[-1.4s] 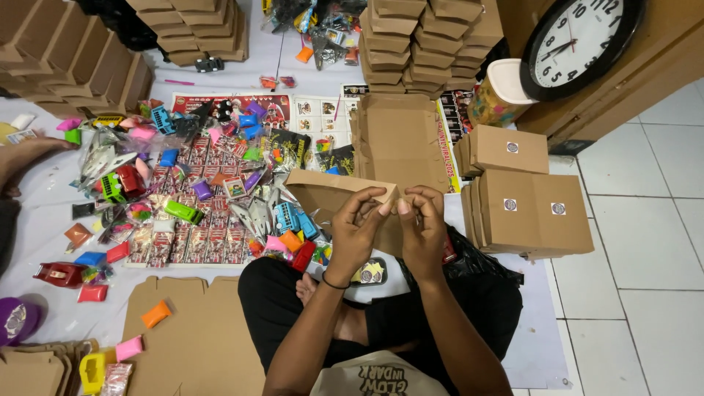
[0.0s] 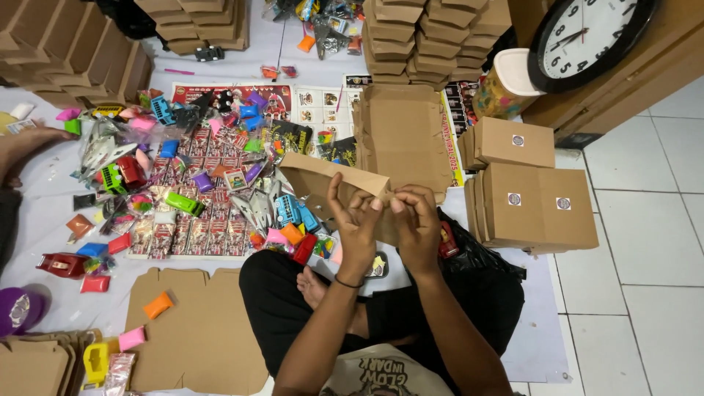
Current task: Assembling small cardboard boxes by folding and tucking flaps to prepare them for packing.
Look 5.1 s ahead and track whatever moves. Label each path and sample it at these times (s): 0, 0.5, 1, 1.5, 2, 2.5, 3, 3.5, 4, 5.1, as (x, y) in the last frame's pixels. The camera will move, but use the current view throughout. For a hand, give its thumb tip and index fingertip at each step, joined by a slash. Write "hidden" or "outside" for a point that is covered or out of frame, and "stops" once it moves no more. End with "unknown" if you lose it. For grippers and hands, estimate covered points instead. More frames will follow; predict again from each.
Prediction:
partly folded brown cardboard box: (347, 196) (346, 191) (352, 188) (354, 191) (365, 194) (373, 200) (367, 199) (366, 199) (363, 192) (348, 205)
left hand: (377, 203)/(337, 176) (380, 203)/(363, 188) (387, 207)/(391, 195) (385, 210)/(397, 206) (371, 198)/(368, 187) (368, 194)/(355, 174) (375, 198)/(380, 200) (377, 200)/(382, 199) (379, 199)/(358, 173) (387, 212)/(382, 203)
right hand: (392, 201)/(393, 195) (384, 214)/(397, 197) (388, 214)/(402, 190) (395, 209)/(412, 186) (393, 205)/(400, 184) (395, 212)/(403, 194) (397, 209)/(404, 189) (389, 207)/(398, 191) (372, 231)/(394, 188) (402, 201)/(405, 205)

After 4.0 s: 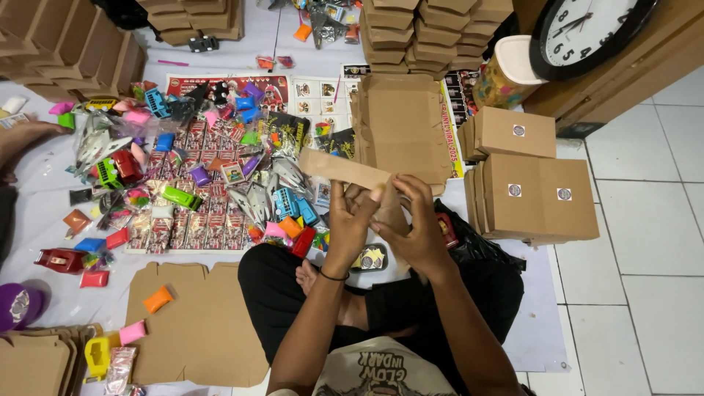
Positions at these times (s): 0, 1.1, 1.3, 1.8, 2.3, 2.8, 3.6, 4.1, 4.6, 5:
partly folded brown cardboard box: (363, 185) (347, 198) (345, 211) (344, 215) (338, 225) (340, 218) (331, 221) (335, 223) (345, 206) (345, 190)
left hand: (379, 192)/(358, 165) (387, 205)/(382, 196) (389, 226)/(391, 213) (381, 219)/(376, 210) (351, 223)/(350, 214) (334, 230)/(334, 222) (325, 235)/(328, 228) (373, 214)/(376, 210) (370, 198)/(371, 193) (339, 184)/(343, 175)
right hand: (371, 225)/(395, 181) (402, 194)/(406, 198) (403, 191)/(405, 199) (399, 195)/(401, 203) (403, 195)/(401, 200) (402, 197)/(400, 200) (388, 209)/(394, 192) (389, 211)/(390, 188) (380, 216)/(387, 191) (396, 221)/(402, 197)

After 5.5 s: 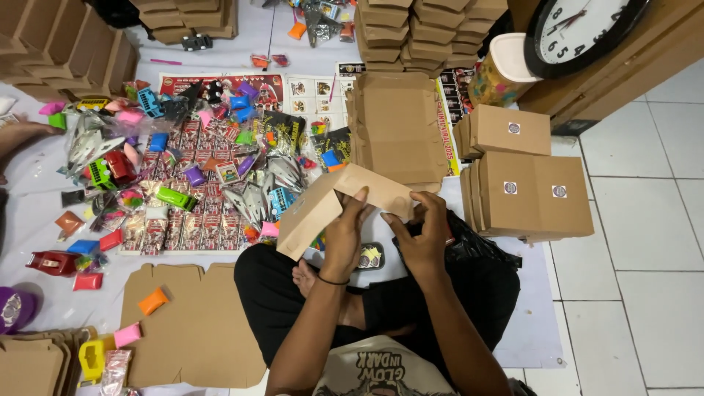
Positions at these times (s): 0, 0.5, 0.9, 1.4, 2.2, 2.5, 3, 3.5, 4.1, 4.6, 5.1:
left hand: (363, 194)/(353, 176) (365, 193)/(367, 183) (378, 209)/(372, 189) (382, 204)/(381, 197) (381, 212)/(376, 194) (389, 214)/(379, 197) (387, 216)/(379, 194) (378, 220)/(376, 200) (379, 209)/(377, 197) (338, 196)/(345, 182) (334, 203)/(346, 188)
right hand: (384, 214)/(411, 194) (391, 207)/(397, 194) (402, 200)/(398, 195) (400, 200)/(394, 198) (392, 205)/(385, 197) (400, 203)/(392, 197) (394, 203)/(394, 199) (389, 211)/(395, 186) (380, 215)/(391, 186) (395, 211)/(402, 178) (417, 207)/(416, 190)

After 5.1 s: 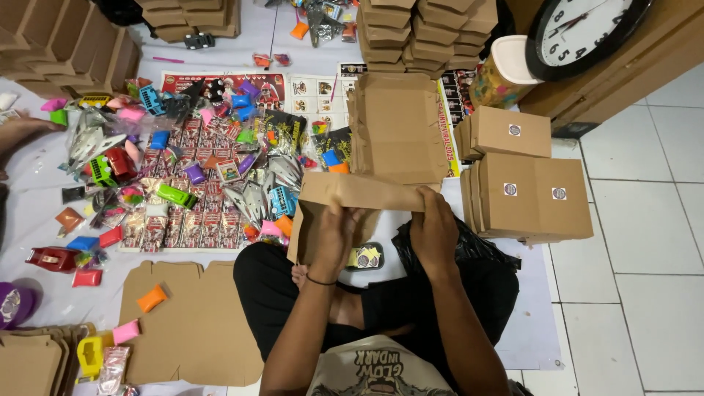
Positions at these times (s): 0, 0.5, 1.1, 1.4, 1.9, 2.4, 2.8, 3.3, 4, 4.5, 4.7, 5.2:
partly folded brown cardboard box: (350, 201) (336, 184) (327, 191) (328, 192) (335, 189) (336, 187) (342, 188) (355, 208) (354, 211) (354, 210) (356, 211) (353, 219)
left hand: (335, 203)/(347, 188) (389, 212)/(371, 188) (383, 216)/(361, 187) (384, 216)/(364, 186) (382, 214)/(367, 182) (380, 213)/(367, 181) (378, 215)/(364, 184) (375, 216)/(374, 208) (381, 214)/(381, 206) (382, 215)/(383, 205) (381, 214)/(382, 206) (377, 214)/(383, 197)
right hand: (417, 207)/(417, 190) (386, 208)/(394, 183) (395, 209)/(394, 194) (396, 208)/(393, 203) (393, 210)/(390, 208) (397, 206)/(394, 206) (391, 210)/(389, 209) (395, 208)/(387, 207) (392, 209)/(390, 206) stops

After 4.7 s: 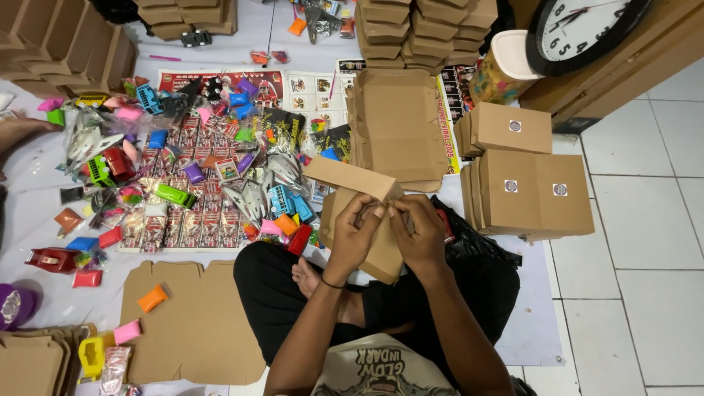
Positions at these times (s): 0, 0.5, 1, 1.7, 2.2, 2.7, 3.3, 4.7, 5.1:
partly folded brown cardboard box: (356, 209) (354, 217) (357, 232) (354, 219) (353, 221) (353, 215) (371, 203) (362, 206) (355, 208)
left hand: (381, 211)/(383, 203) (377, 211)/(384, 194) (383, 209)/(386, 213) (385, 215)/(389, 205) (386, 213)/(394, 196) (383, 211)/(380, 196) (379, 215)/(374, 192) (372, 209)/(370, 188) (370, 224)/(375, 185)
right hand: (391, 207)/(390, 203) (389, 210)/(391, 207) (382, 214)/(391, 201) (382, 220)/(388, 204) (384, 218)/(388, 202) (382, 220)/(388, 203) (402, 201)/(413, 183) (373, 220)/(383, 199) (377, 219)/(381, 203)

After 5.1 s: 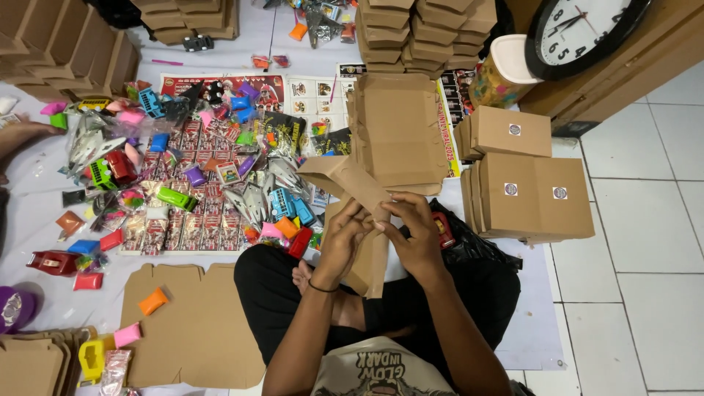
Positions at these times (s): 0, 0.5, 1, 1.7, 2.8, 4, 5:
left hand: (369, 227)/(374, 188) (379, 232)/(375, 198) (371, 225)/(371, 208) (364, 216)/(369, 206) (360, 217)/(367, 211) (377, 225)/(372, 201) (379, 226)/(378, 213)
right hand: (377, 221)/(380, 205) (383, 221)/(380, 208) (386, 219)/(380, 214) (386, 216)/(382, 213) (379, 220)/(376, 217) (386, 217)/(379, 218) (392, 213)/(384, 210)

